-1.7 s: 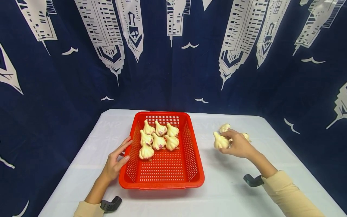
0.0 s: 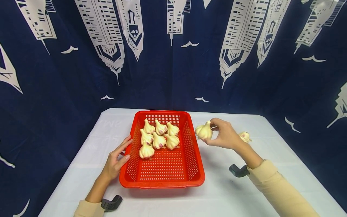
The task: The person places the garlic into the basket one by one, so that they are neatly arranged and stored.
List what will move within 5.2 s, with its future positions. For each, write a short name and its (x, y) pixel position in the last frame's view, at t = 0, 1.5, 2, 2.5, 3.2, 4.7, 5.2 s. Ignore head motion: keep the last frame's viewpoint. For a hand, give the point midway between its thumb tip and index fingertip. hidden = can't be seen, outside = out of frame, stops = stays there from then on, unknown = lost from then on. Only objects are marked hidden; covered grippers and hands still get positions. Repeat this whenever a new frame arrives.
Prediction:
garlic bulb: (204, 132) (174, 127) (161, 130) (159, 139) (160, 149) (163, 151) (164, 152)
right hand: (209, 134) (180, 127) (166, 131) (164, 140) (165, 150) (165, 147) (166, 143)

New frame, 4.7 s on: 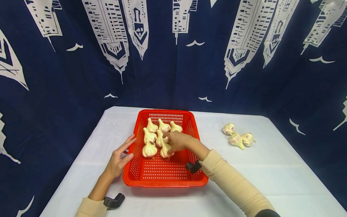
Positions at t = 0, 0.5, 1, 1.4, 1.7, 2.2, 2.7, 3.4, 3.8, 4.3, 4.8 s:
right hand: (169, 146) (169, 142) (173, 140) (183, 138) (190, 138) (200, 136) (216, 133) (230, 131) (236, 131) (240, 133) (240, 136)

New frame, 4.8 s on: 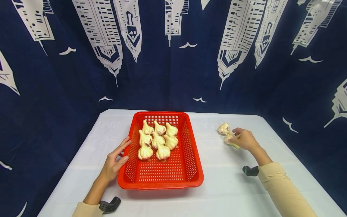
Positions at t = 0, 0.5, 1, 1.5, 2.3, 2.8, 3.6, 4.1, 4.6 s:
garlic bulb: (231, 140) (231, 140) (229, 140) (228, 140) (229, 138) (222, 135) (215, 131) (210, 128) (203, 128)
right hand: (235, 136) (235, 137) (233, 139) (232, 139) (230, 137) (221, 134) (216, 131) (212, 129) (204, 128)

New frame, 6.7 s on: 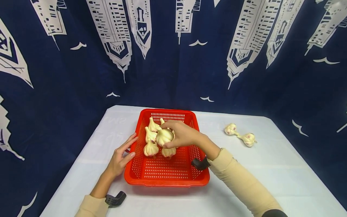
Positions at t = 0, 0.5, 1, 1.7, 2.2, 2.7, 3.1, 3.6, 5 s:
garlic bulb: (165, 137) (150, 151) (147, 157) (148, 162) stops
right hand: (165, 138) (152, 152) (150, 158) (152, 163) (150, 162) (150, 160) (155, 150) (173, 139) (230, 128)

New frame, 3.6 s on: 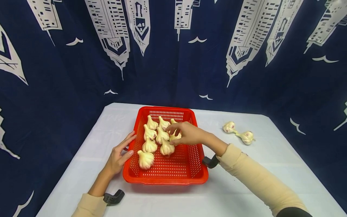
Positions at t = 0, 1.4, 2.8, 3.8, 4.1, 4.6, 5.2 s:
garlic bulb: (247, 137) (247, 137) (247, 137) (248, 139) (250, 140) (246, 137) (239, 137)
right hand: (172, 137) (229, 127) (247, 134) (251, 139) (252, 140) (247, 136) (240, 137)

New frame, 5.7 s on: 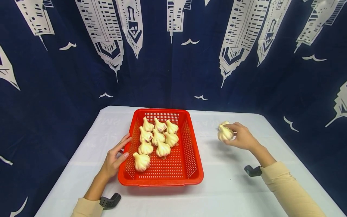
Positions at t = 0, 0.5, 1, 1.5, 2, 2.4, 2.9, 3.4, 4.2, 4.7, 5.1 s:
garlic bulb: (226, 134) (221, 134) (215, 135) (212, 133) (205, 133) (195, 134) (178, 135) (162, 141) (155, 159) (157, 162) (159, 165)
right hand: (227, 134) (223, 134) (219, 136) (217, 134) (209, 134) (199, 135) (183, 136) (167, 142) (160, 159) (163, 164) (164, 166)

